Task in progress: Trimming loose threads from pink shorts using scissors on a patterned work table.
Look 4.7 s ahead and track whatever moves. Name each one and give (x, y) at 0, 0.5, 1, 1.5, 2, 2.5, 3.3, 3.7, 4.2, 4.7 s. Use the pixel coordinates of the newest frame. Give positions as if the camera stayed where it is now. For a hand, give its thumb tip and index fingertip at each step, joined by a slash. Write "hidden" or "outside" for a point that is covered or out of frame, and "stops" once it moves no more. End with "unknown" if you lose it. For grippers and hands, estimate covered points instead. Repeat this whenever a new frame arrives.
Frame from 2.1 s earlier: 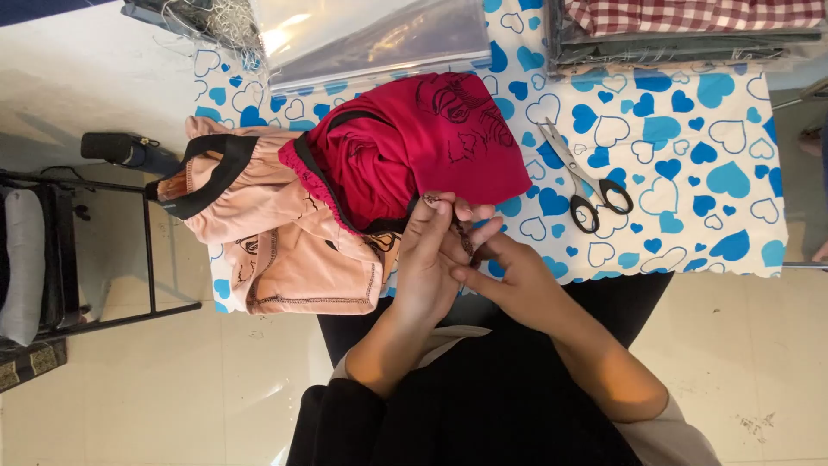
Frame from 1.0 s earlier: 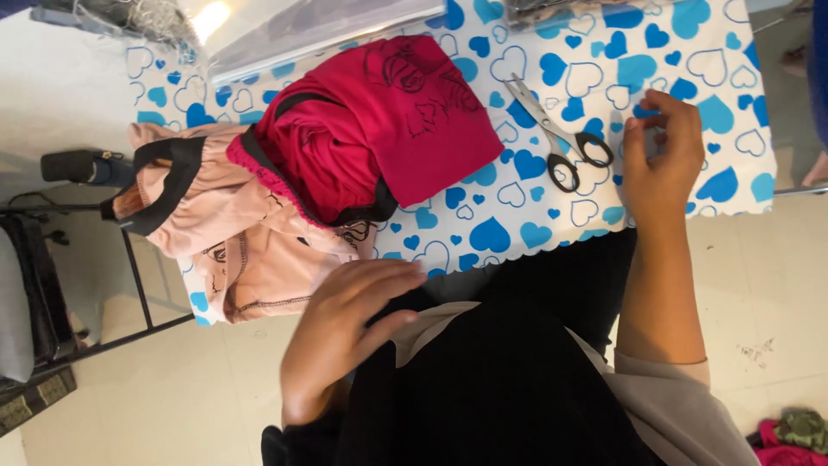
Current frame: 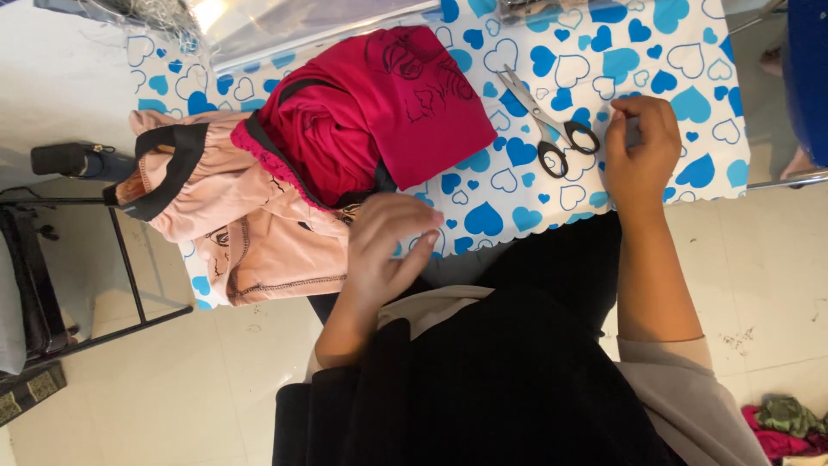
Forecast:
magenta printed shorts: (365, 114) (360, 115) (370, 119) (384, 115) (392, 116) (384, 121) (371, 130) stops
left hand: (432, 229)/(437, 223) (461, 140)/(467, 127) (424, 115)/(446, 128) (378, 105)/(406, 88) (449, 140)/(457, 111) (505, 179)/(504, 172) (460, 139)/(464, 114) stops
right hand: (622, 112)/(614, 107) (601, 116)/(599, 103) (506, 145)/(531, 102) (517, 100)/(507, 92) (564, 93)/(567, 78) (525, 163)/(510, 136) (494, 119)/(487, 116) (466, 126)/(485, 126) (485, 116)/(486, 108) (493, 104)/(494, 101)

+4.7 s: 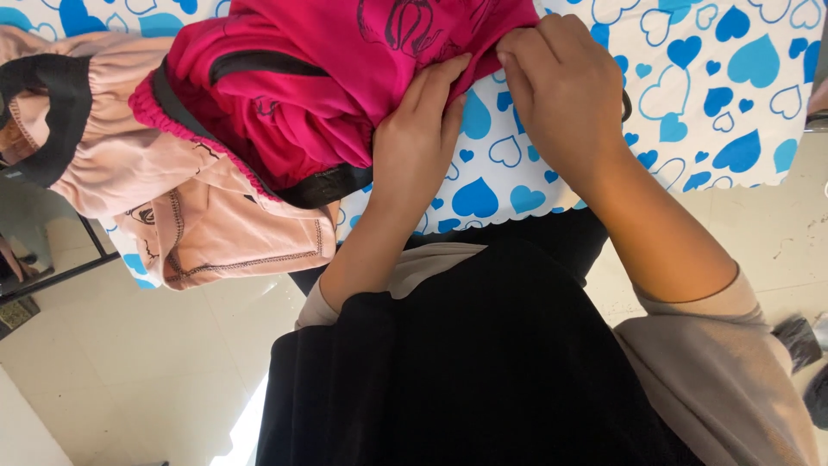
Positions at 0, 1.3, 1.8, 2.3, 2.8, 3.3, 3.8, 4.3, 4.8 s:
magenta printed shorts: (333, 80) (333, 68) (335, 60) (333, 63) (327, 72) (329, 75) (330, 80) (340, 72) (343, 69)
black-handled scissors: (624, 104) (624, 104) (573, 93) (585, 103) (637, 136) (609, 145) (589, 154) (538, 162) (543, 178)
left hand: (459, 92)/(462, 59) (443, 86)/(461, 58) (418, 68)/(456, 38) (477, 71)/(467, 66) (477, 74)/(481, 79) (474, 71)/(475, 70) (473, 69)/(472, 67) (452, 79)/(453, 71) (458, 85)/(463, 75)
right hand: (507, 49)/(508, 45) (545, 122)/(539, 96) (580, 115)/(601, 80) (586, 130)/(606, 88) (593, 169)/(582, 143) (578, 190)/(583, 143) (575, 204)/(576, 154) (540, 198)/(519, 206) (552, 203)/(518, 216)

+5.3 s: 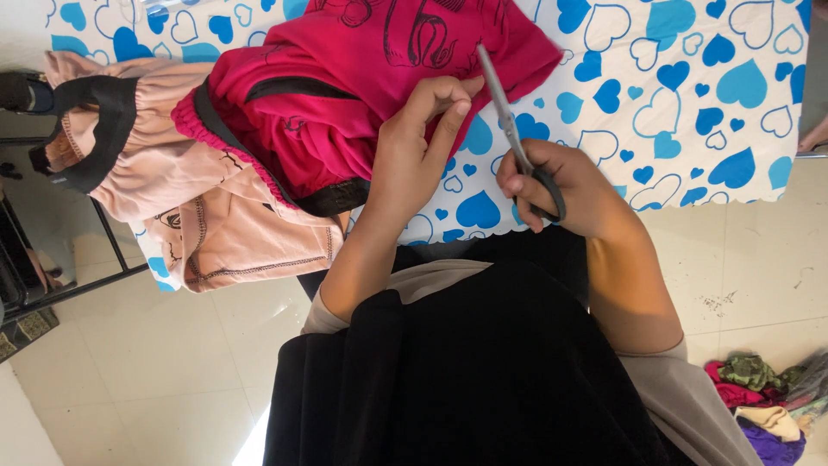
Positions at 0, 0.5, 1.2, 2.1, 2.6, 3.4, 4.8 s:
magenta printed shorts: (364, 93) (368, 93) (367, 78) (362, 73) (363, 70) (360, 73) (363, 86)
black-handled scissors: (516, 142) (658, 92) (635, 96) (515, 79) (592, 75) (585, 144) (552, 224)
left hand: (464, 109)/(468, 102) (99, 350)/(98, 345) (450, 98)/(446, 92) (416, 82)/(422, 80) (423, 88)/(421, 67) (443, 82)/(508, 102) (458, 207)/(471, 154)
right hand: (507, 183)/(509, 193) (614, 128)/(645, 112) (606, 152)/(646, 110) (486, 92)/(503, 93) (532, 111)/(558, 111) (520, 179)/(547, 188) (556, 284)/(513, 233)

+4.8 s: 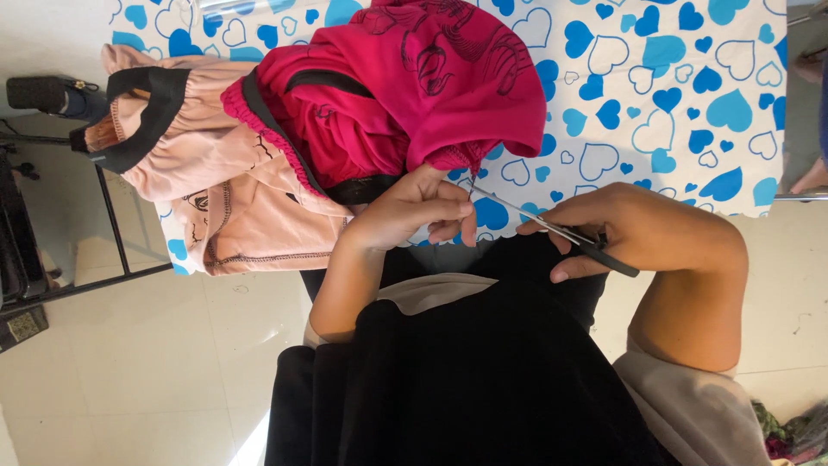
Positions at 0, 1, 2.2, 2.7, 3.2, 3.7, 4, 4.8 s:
black-handled scissors: (554, 229) (535, 217) (599, 100) (608, 98) stops
left hand: (468, 207)/(481, 160) (486, 223)/(483, 255) (289, 246)/(297, 240) (354, 221)/(333, 203) (466, 128)/(468, 113) (449, 134)/(457, 121) (462, 148)/(452, 137) (449, 131)/(440, 133)
right hand: (556, 284)/(517, 237) (549, 272)/(496, 235) (615, 143)/(632, 82) unknown

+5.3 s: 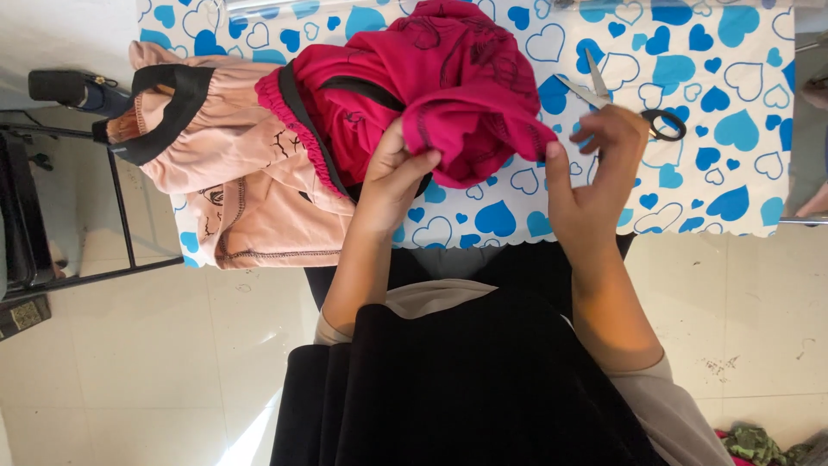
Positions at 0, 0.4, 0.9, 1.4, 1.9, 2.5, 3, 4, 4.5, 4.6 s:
magenta printed shorts: (408, 101) (408, 104) (437, 106) (444, 115) (443, 106) (435, 108) (435, 109) (423, 115) (415, 113) (415, 114)
black-handled scissors: (611, 110) (611, 110) (611, 110) (611, 110) (611, 110) (611, 110) (611, 110) (611, 110) (611, 110) (621, 130)
left hand: (433, 155)/(430, 114) (434, 189)/(389, 115) (416, 178)/(381, 103) (341, 130)/(353, 91) (311, 107)/(320, 95) (270, 125)/(292, 128) (263, 128)/(289, 115) (533, 211)/(535, 174) (521, 147)/(522, 131) (521, 140)/(522, 124)
right hand: (557, 138)/(577, 120) (510, 150)/(499, 134) (609, 98)/(585, 121) (596, 98)/(604, 107) (633, 83)/(637, 87) (633, 116)/(641, 104) (625, 136)/(637, 123) (606, 156)/(601, 145) (619, 150)/(634, 124) (618, 164)/(632, 131)

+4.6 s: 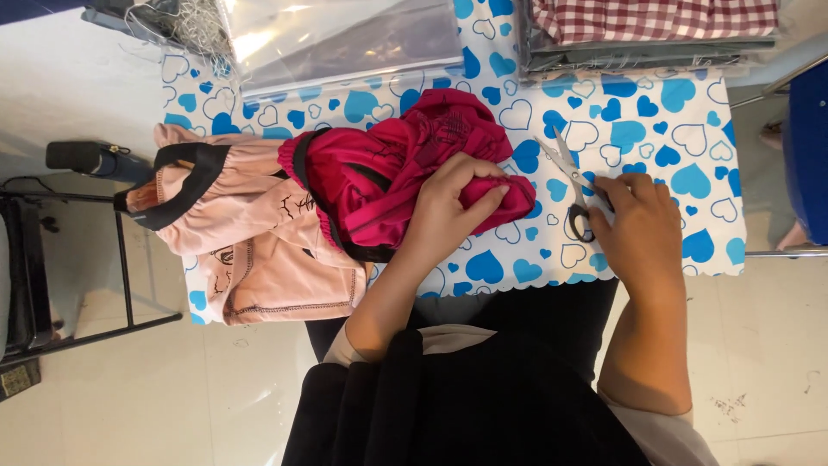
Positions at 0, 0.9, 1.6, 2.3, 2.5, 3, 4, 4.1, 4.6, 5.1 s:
black-handled scissors: (582, 183) (574, 195) (517, 225) (500, 214) (500, 210) (508, 209) (512, 203) (521, 197) (525, 213) (520, 224)
left hand: (502, 191)/(502, 177) (502, 203)/(505, 191) (506, 222)/(479, 139) (518, 217)/(441, 127) (516, 215)/(433, 126) (517, 208)/(428, 124) (514, 207)/(468, 124) (512, 210)/(499, 149) (506, 206)/(507, 202) (502, 211)/(501, 212)
right hand: (594, 207)/(603, 178) (591, 233)/(597, 202) (569, 284)/(555, 225) (542, 269)/(534, 214) (541, 263)/(536, 209) (544, 261)/(542, 206) (535, 249)/(532, 205) (537, 246)/(536, 203) (536, 262)/(517, 234) (536, 275)/(526, 227)

